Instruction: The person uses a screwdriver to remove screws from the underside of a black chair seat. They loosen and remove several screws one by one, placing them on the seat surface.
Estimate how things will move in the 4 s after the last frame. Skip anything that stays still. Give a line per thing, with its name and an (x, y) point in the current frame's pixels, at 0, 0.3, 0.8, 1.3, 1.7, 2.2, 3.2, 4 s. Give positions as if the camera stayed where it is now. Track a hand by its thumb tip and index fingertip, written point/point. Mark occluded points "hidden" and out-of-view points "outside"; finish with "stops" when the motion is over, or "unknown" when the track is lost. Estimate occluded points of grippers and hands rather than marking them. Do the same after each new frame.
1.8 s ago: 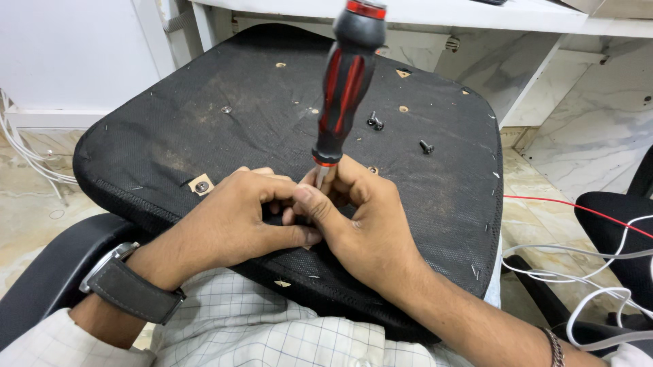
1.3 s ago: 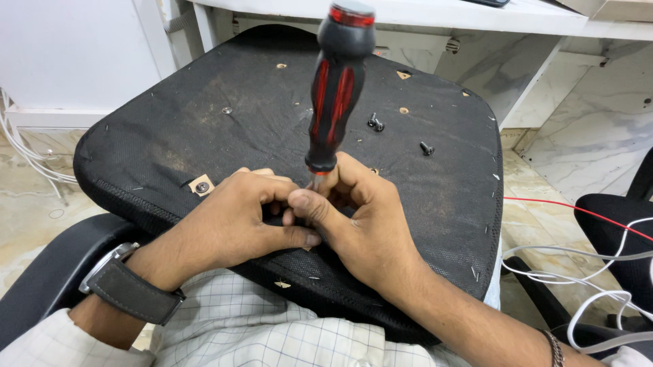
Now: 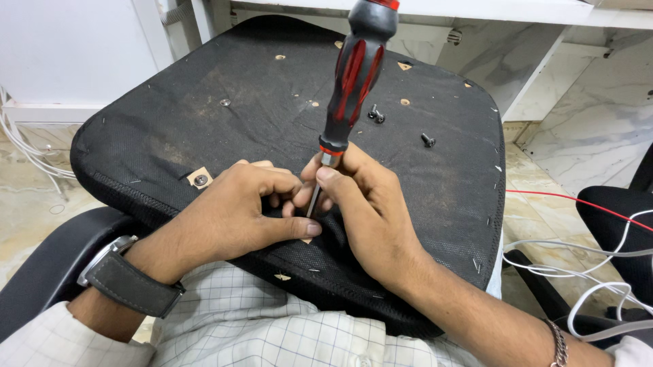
right hand: (325, 168)/(307, 177) (307, 177)/(308, 186) (310, 181)/(312, 187) (309, 180)/(313, 181) (311, 176)/(304, 179) stops

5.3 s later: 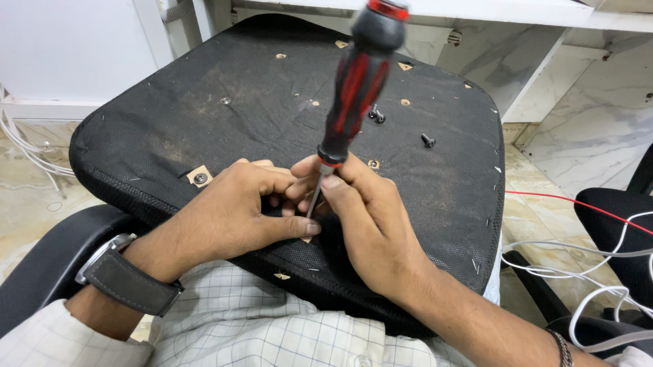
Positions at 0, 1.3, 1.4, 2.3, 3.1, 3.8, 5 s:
red and black screwdriver: (342, 128) (344, 128) (342, 132) (340, 121) (349, 119) (336, 129) (538, 102)
left hand: (314, 235)/(294, 222) (310, 236)/(296, 222) (308, 237)/(295, 223) (310, 234)/(295, 220) (310, 235)/(291, 224) (310, 235)/(282, 223) (379, 151)/(385, 127)
right hand: (332, 178)/(298, 176) (314, 186)/(310, 185) (311, 188)/(313, 190) (314, 176)/(300, 175) (312, 174)/(311, 183) (306, 186)/(297, 184) (486, 100)/(450, 141)

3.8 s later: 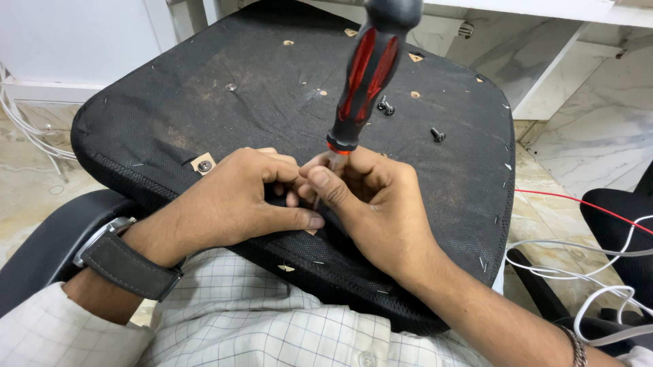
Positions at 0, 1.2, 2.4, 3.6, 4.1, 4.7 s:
red and black screwdriver: (349, 118) (559, 99) (507, 86) (440, 162) (417, 166) (413, 169)
black screw: (382, 104) (381, 115) hidden (332, 159) hidden hidden
left hand: (318, 226)/(290, 214) (389, 145)/(397, 120) (358, 147)/(364, 137) (324, 162)/(322, 149) (316, 141)/(292, 139) (313, 160)/(304, 130)
right hand: (316, 176)/(306, 174) (504, 95)/(464, 136) (447, 100)/(429, 139) (400, 142)/(408, 141) (386, 162)/(367, 130) (366, 161)/(361, 147)

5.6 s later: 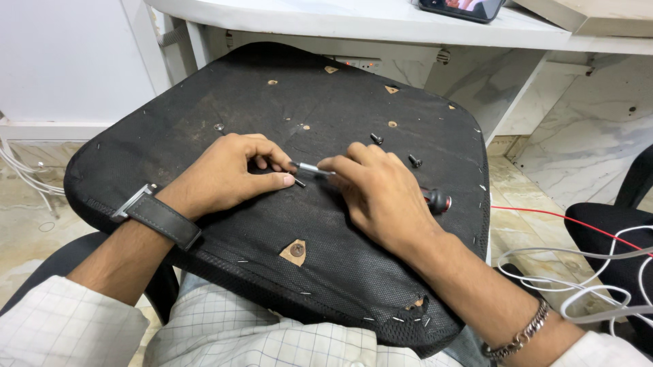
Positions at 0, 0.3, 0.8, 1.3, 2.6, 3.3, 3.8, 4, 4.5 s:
black screw: (299, 182) (296, 181) (291, 178) (289, 176) (287, 179) stops
left hand: (293, 183)/(290, 170) (297, 193)/(279, 187) (295, 196)/(294, 176) (294, 195)/(292, 175) (294, 197)/(290, 179) (291, 189)/(302, 177) (284, 187)/(297, 176) (284, 187)/(296, 175) (274, 190)/(273, 182)
right hand: (337, 184)/(324, 168) (336, 193)/(320, 178) (337, 192)/(324, 180) (336, 192)/(319, 182) (331, 195)/(318, 187) (334, 195)/(321, 187) (331, 199)/(319, 189) (332, 193)/(320, 185) (330, 189)/(319, 181)

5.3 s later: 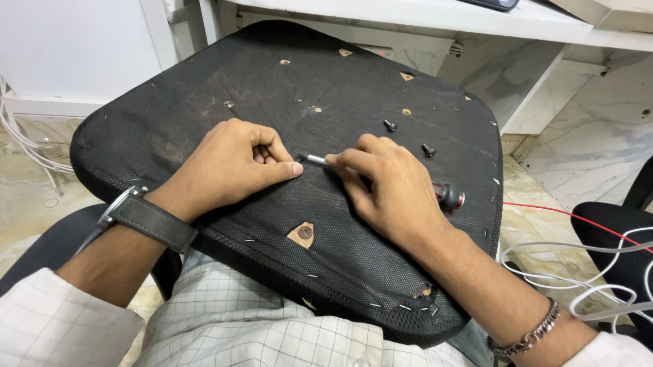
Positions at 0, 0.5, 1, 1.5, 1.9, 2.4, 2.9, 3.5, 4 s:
left hand: (298, 171)/(285, 172) (297, 172)/(285, 172) (293, 169)/(283, 169) (290, 172)/(283, 171) (291, 173)/(284, 171) (289, 173)/(281, 172) (289, 173)/(283, 173) (290, 173)/(284, 169) (288, 161)/(277, 166)
right hand: (342, 173)/(334, 165) (336, 174)/(343, 175) (332, 175)/(346, 181) (331, 172)/(345, 177) (330, 176)/(341, 180) (333, 171)/(340, 172) (333, 173)/(345, 177) (335, 170)/(338, 168) (332, 170)/(342, 171)

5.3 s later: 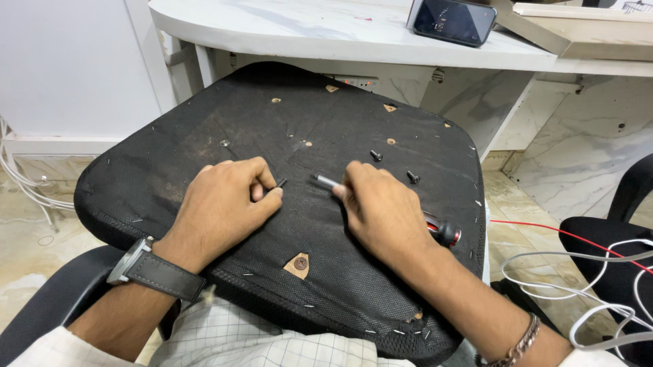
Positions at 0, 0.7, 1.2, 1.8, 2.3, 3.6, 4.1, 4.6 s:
red and black screwdriver: (386, 208) (381, 159) (351, 189) (345, 189) (339, 185) (315, 186) (318, 185) (341, 168)
black screw: (282, 183) (290, 190) (291, 200) (294, 201) (295, 202) hidden hidden (295, 203)
left hand: (275, 195)/(264, 198) (281, 201)/(275, 196) (279, 208)/(278, 201) (283, 210)/(280, 203) stops
right hand: (335, 188)/(353, 188) (394, 81)/(400, 134) (367, 98)/(378, 152) (351, 104)/(366, 155) (339, 98)/(358, 153) (305, 107)/(329, 162) (301, 114)/(324, 164) (327, 97)/(343, 149)

